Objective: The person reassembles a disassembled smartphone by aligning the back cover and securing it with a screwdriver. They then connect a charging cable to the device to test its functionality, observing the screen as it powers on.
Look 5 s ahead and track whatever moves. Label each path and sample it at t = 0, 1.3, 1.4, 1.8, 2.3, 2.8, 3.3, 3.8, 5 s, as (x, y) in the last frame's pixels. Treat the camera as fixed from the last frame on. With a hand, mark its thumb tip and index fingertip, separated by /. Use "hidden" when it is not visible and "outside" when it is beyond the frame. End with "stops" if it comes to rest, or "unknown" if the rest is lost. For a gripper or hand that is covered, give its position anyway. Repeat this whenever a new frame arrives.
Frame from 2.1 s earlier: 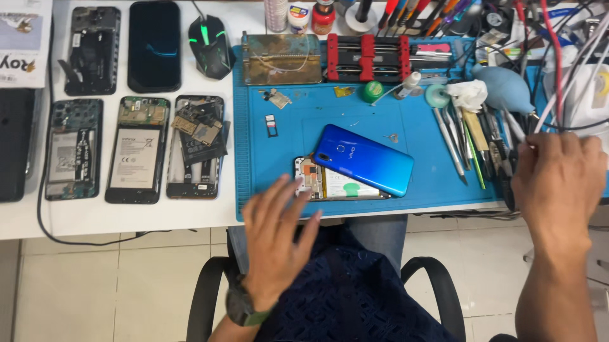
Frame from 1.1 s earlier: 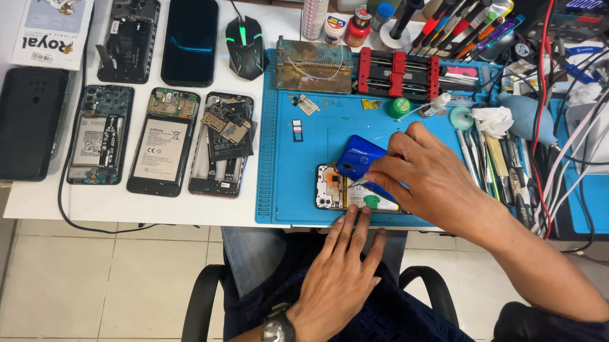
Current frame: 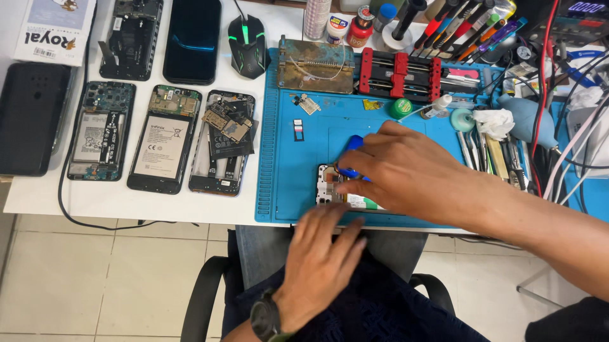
silver screwdriver with red cap: hidden (354, 192) (354, 193) (357, 186) (360, 178) (364, 170) (358, 160) (376, 157) (417, 147)
left hand: (365, 244)/(359, 224) (305, 164)/(327, 140) (304, 158)/(326, 138) (322, 189)/(334, 179) (326, 206)/(337, 199) (325, 183)/(326, 179) (325, 162)/(327, 160) (336, 180)/(336, 184) (354, 183)/(366, 181)
right hand: (342, 195)/(350, 175) (357, 193)/(367, 198) (358, 193)/(367, 198) (343, 222)/(333, 193) (343, 206)/(360, 203) (368, 175)/(368, 173) (360, 161)/(359, 160) (380, 161)/(379, 159) (432, 154)/(422, 146)

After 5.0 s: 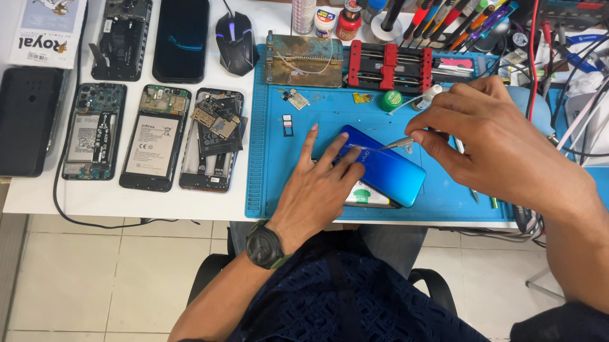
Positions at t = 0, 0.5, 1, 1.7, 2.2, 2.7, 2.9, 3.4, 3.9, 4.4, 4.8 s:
silver screwdriver with red cap: (404, 142) (381, 158) (349, 155) hidden hidden (346, 155) (341, 157) (397, 163) (368, 192) (370, 187) (398, 198)
left hand: (345, 180)/(357, 177) (327, 158)/(331, 160) (300, 155)/(303, 154) (304, 165)/(313, 142) (310, 169)/(317, 159) (315, 169)/(324, 162) (318, 172)/(326, 162) (306, 162)/(320, 140) (340, 218)/(330, 154) (343, 211)/(330, 154) (330, 192)/(319, 193)
right hand: (419, 149)/(409, 141) (382, 165)/(374, 161) (348, 156)/(350, 153) (332, 154)/(333, 152) (338, 166)/(329, 157) (337, 175)/(337, 149) (354, 162)/(353, 160) (371, 165)/(369, 167) (364, 167)/(361, 165) (373, 164)/(373, 166) (402, 170)/(402, 171)

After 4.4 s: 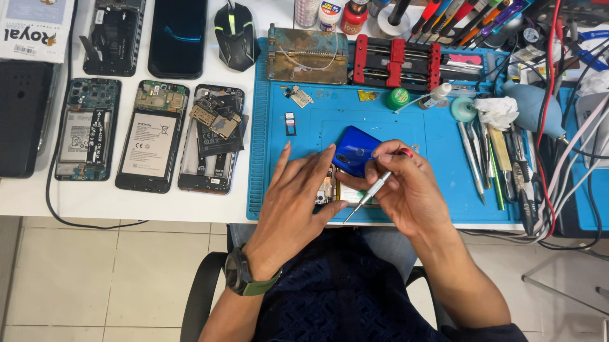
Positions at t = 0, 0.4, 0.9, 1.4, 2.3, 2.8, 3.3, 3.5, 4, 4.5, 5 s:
blue Vivo back cover: (359, 154) (359, 154) (372, 162) (375, 163) (376, 154) (376, 159) (411, 145) (401, 160) (431, 160) stops
opened Vivo phone with green battery sticker: (347, 191) (347, 191) (347, 191) (347, 191) (347, 191) (347, 191) (359, 184) (354, 183) (334, 181) (357, 151) (371, 208)
silver screwdriver with red cap: (377, 186) (406, 199) (386, 166) (392, 165) (401, 159) (397, 163) (433, 149) (420, 163) (441, 151) (481, 172) (481, 172)
left hand: (348, 210)/(336, 151) (335, 191)/(323, 191) (339, 195)/(336, 198) (301, 185)/(297, 188) (329, 170)/(345, 137) (322, 169)/(341, 141) (332, 222)/(325, 142) (324, 218)/(322, 148) (342, 222)/(280, 151) (397, 208)/(315, 125) (392, 257)/(351, 161)
right hand: (380, 163)/(380, 165) (411, 169)/(411, 171) (356, 193)/(372, 136) (360, 191)/(379, 148) (363, 188)/(376, 143) (362, 191)/(374, 147) (390, 175)/(409, 136) (384, 190)/(404, 152) (442, 161)/(440, 136) (363, 202)/(375, 196) (399, 242)/(379, 155)

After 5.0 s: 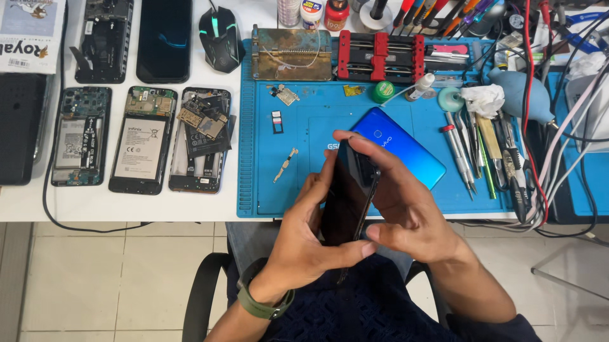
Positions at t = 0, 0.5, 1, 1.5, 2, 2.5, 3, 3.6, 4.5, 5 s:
opened Vivo phone with green battery sticker: (349, 201) (349, 202) (349, 203) (327, 184) (330, 189) (329, 189) (333, 196) (331, 196) (337, 202) (344, 207)
left hand: (372, 249)/(331, 157) (372, 245)/(333, 156) (370, 245)/(334, 156) (297, 188)/(334, 163) (297, 189)/(337, 169) (296, 188)/(335, 167) (298, 199)/(341, 175) (303, 207)/(337, 173) (314, 219)/(343, 179) (314, 208)/(334, 179)
right hand: (371, 233)/(353, 149) (365, 231)/(349, 153) (363, 232)/(350, 156) (355, 184)/(368, 153) (351, 175)/(354, 144) (350, 180)/(356, 154) (366, 178)/(376, 151) (349, 185)/(359, 166) (353, 190)/(359, 178) (400, 186)/(417, 157)

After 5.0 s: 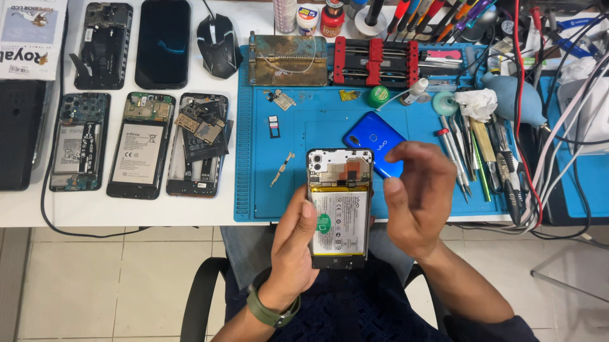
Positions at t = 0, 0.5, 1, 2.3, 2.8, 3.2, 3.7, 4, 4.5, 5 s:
opened Vivo phone with green battery sticker: (340, 208) (339, 220) (335, 222) (343, 214) (345, 205) (351, 209) (349, 208) (349, 208) (349, 208) (345, 203)
left hand: (310, 209)/(330, 180) (330, 214)/(325, 184) (327, 218)/(321, 191) (308, 216)/(372, 216) (342, 236)/(331, 175) (349, 243)/(326, 176) (349, 241)/(327, 174) (349, 241)/(326, 175) (347, 239)/(327, 176) (344, 233)/(323, 172)
right hand: (394, 186)/(410, 158) (357, 211)/(350, 197) (347, 213)/(346, 203) (362, 197)/(351, 184) (370, 250)/(360, 142) (363, 238)/(352, 155) (360, 237)/(353, 158) (356, 236)/(352, 160) (356, 235)/(351, 158) (353, 228)/(346, 153)

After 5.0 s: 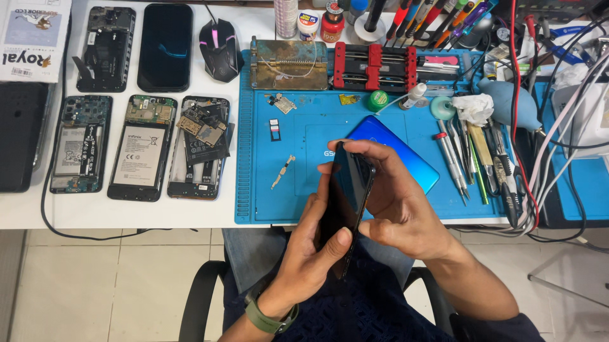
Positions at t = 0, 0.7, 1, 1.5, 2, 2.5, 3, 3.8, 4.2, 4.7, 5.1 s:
opened Vivo phone with green battery sticker: (348, 205) (345, 196) (322, 168) (333, 166) (336, 166) (330, 168) (330, 171) (358, 153) (366, 155) (343, 155) (341, 157)
white charging cable: hidden hidden hidden hidden hidden hidden hidden (478, 226) (477, 229) (494, 255) (453, 255)
left hand: (348, 235)/(326, 174) (344, 223)/(325, 167) (315, 195)/(297, 157) (303, 186)/(302, 157) (307, 157)/(354, 151) (301, 165)/(347, 154) (300, 166)/(349, 159) (317, 136)/(380, 116) (333, 130)/(390, 112) (303, 134)/(359, 117) (304, 135)/(359, 122)
right hand: (357, 229)/(350, 156) (355, 216)/(348, 145) (355, 199)/(352, 155) (357, 197)/(356, 182) (373, 203)/(364, 196) (386, 182)/(408, 148) (385, 183)/(403, 152) (482, 254)/(479, 250) (472, 238)/(472, 239) (444, 303)/(439, 302) (480, 294)/(476, 294)

